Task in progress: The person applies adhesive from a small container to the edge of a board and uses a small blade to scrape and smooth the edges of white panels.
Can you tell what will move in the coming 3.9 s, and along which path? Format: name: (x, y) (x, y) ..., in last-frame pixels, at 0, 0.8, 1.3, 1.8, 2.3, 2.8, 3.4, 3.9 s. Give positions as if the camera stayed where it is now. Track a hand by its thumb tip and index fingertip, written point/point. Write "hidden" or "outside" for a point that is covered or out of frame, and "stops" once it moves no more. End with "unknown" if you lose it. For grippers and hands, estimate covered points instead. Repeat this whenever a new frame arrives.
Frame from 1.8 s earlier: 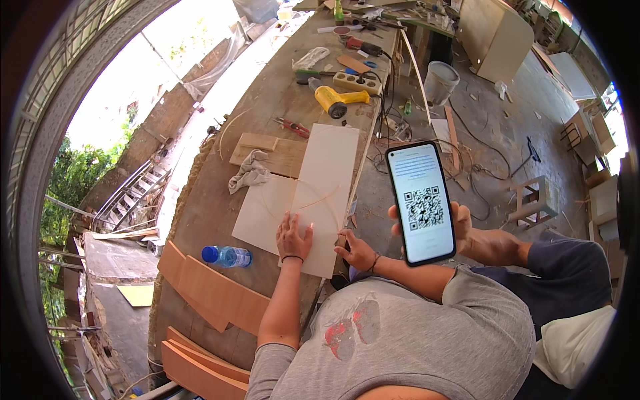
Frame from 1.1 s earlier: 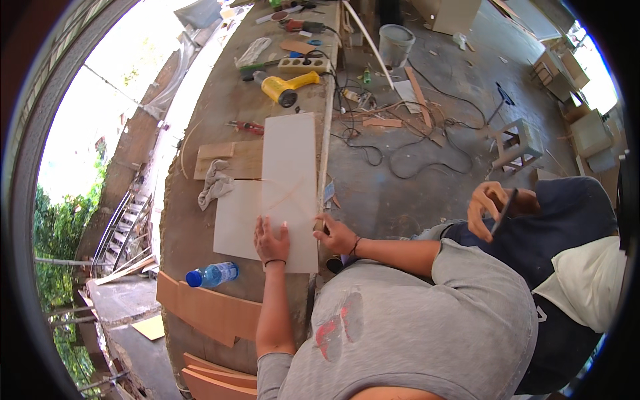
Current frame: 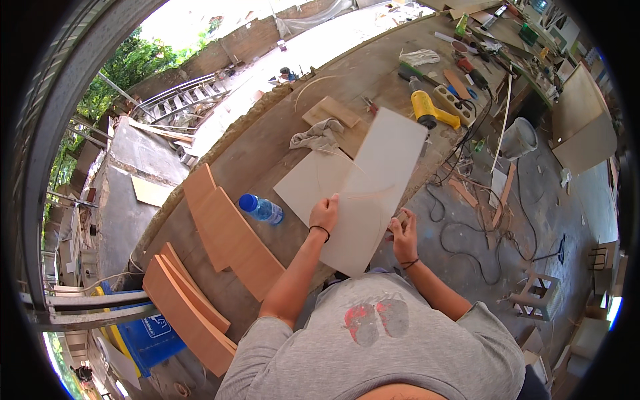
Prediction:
long white panel: (374, 188) (333, 187) (333, 187) (331, 187) (337, 190) stops
small metal edge trimmer block: (400, 219) (384, 178) (413, 198) (394, 197) (376, 191) (378, 194) (381, 198) (387, 207)
left hand: (336, 195)/(333, 209) (326, 212)/(324, 220) (363, 223)/(351, 212) (371, 221)/(367, 204) unknown
right hand: (393, 219)/(399, 209) (377, 180)/(379, 171) (408, 200)/(410, 191) (395, 203)/(393, 189) (378, 195)/(374, 181) (380, 198)/(377, 185) (382, 201)/(379, 189) (389, 211)/(386, 199)

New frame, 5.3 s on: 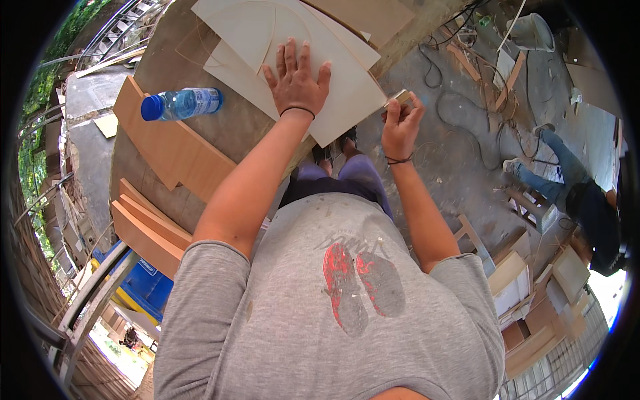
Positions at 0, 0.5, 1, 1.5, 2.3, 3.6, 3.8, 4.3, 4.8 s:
long white panel: (297, 48) (297, 48) (297, 48) (288, 41) (282, 46) (279, 40) (276, 42) (280, 32) (280, 32)
small metal edge trimmer block: (398, 100) (333, 146) (381, 158) (394, 117) hidden (342, 32) (322, 31) (541, 17) (423, 4)
right hand: (392, 101)/(406, 94) (331, 148)/(345, 137) (383, 157)/(392, 146) (393, 118)/(405, 104) (432, 105)/(432, 96) (346, 39)/(335, 32) (326, 40)/(318, 37) (543, 16)/(544, 14) (433, 4)/(423, 3)

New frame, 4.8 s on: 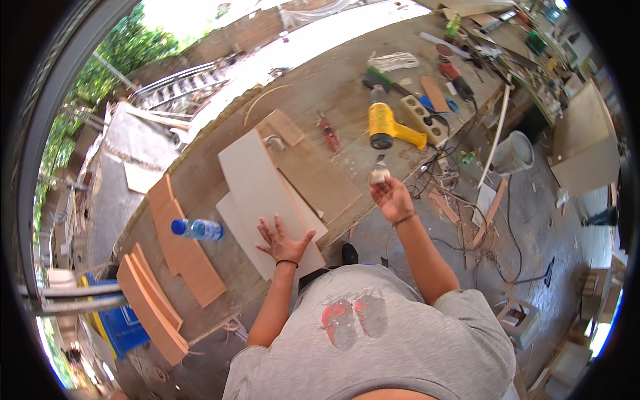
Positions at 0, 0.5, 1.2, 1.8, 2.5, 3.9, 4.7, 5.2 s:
long white panel: (268, 200) (266, 208) (259, 214) (296, 230) (299, 223) (292, 230) (302, 223) (303, 222)
small metal edge trimmer block: (379, 176) (338, 124) stops
flat metal scraper blade: (379, 162) (379, 162) (379, 162) (379, 162) (379, 162) (390, 154) (350, 226) (387, 183)
left hand: (314, 235)/(273, 218) (285, 269)/(266, 271) (242, 247)/(260, 257) (243, 249)/(244, 261) (278, 269)/(261, 257) (248, 287)/(232, 287) (291, 215)/(271, 209) (291, 215)/(271, 209)
right hand: (385, 176)/(380, 175) (311, 228)/(310, 221) (287, 249)/(293, 241) (338, 210)/(337, 218) (378, 188)/(377, 192) (395, 157)/(394, 150) (356, 233)/(356, 229) (383, 201)/(383, 200)

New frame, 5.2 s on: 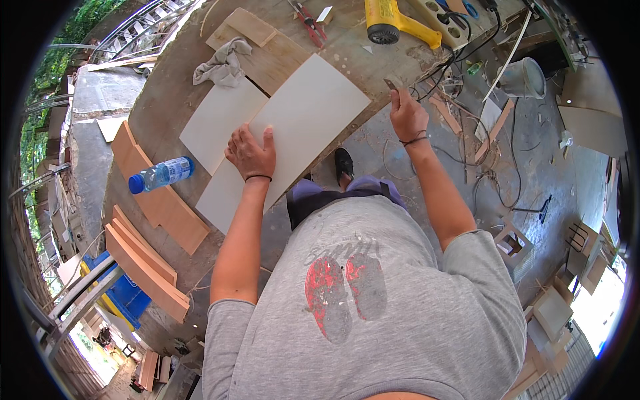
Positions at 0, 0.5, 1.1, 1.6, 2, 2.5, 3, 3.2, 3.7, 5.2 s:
long white panel: (285, 135) (283, 136) (283, 139) (284, 137) (283, 136) (281, 135) (281, 135) (281, 135) (283, 136) (278, 148)
flat metal scraper blade: (392, 86) (377, 101) (328, 139) (342, 129) (336, 131) (364, 98) (386, 89) (342, 127) (378, 100) (439, 133)
left hand: (270, 129)/(245, 125) (269, 129)/(244, 125) (267, 128)/(242, 125) (266, 129)/(243, 124) (266, 130)/(242, 125) (264, 131)/(241, 127) (265, 130)/(242, 125) (266, 130)/(242, 125) (268, 129)/(244, 124) (356, 119)/(368, 99)
right hand: (384, 107)/(385, 105) (377, 109)/(377, 108) (349, 138)/(342, 136) (355, 134)/(352, 133) (346, 137)/(346, 136) (373, 112)/(366, 106) (384, 108)/(381, 103) (358, 130)/(353, 126) (373, 113)/(371, 109) (441, 122)/(440, 114)

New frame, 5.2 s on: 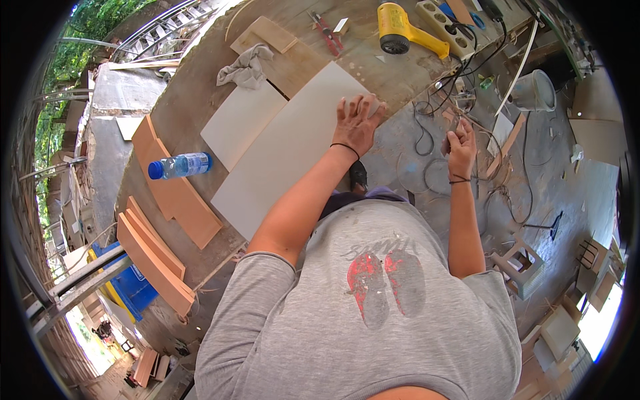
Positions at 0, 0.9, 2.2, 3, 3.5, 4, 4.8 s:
flat metal scraper blade: (449, 140) (385, 108) hidden (365, 129) (388, 113) (410, 99) (255, 242)
left hand: (370, 125)/(382, 107) (241, 176)/(226, 170) (256, 161)/(243, 158) (276, 165)/(277, 144) (279, 158)/(279, 137) (274, 162)/(274, 141) (279, 157)/(277, 137)
right hand: (451, 130)/(450, 122) (388, 112)/(385, 103) (281, 225)/(272, 217) (368, 139)/(361, 128) (266, 250)/(260, 240) (409, 108)/(414, 95) (252, 260)/(248, 253)

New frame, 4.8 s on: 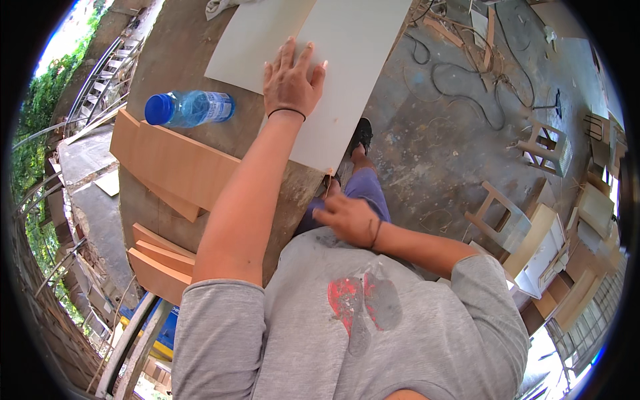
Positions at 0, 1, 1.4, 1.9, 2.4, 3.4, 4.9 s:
right hand: (332, 213)/(324, 205) (402, 35)/(391, 26) (341, 196)/(331, 188) (347, 182)/(331, 174) (368, 120)/(354, 109) (333, 216)/(316, 207) (337, 208)/(322, 201)

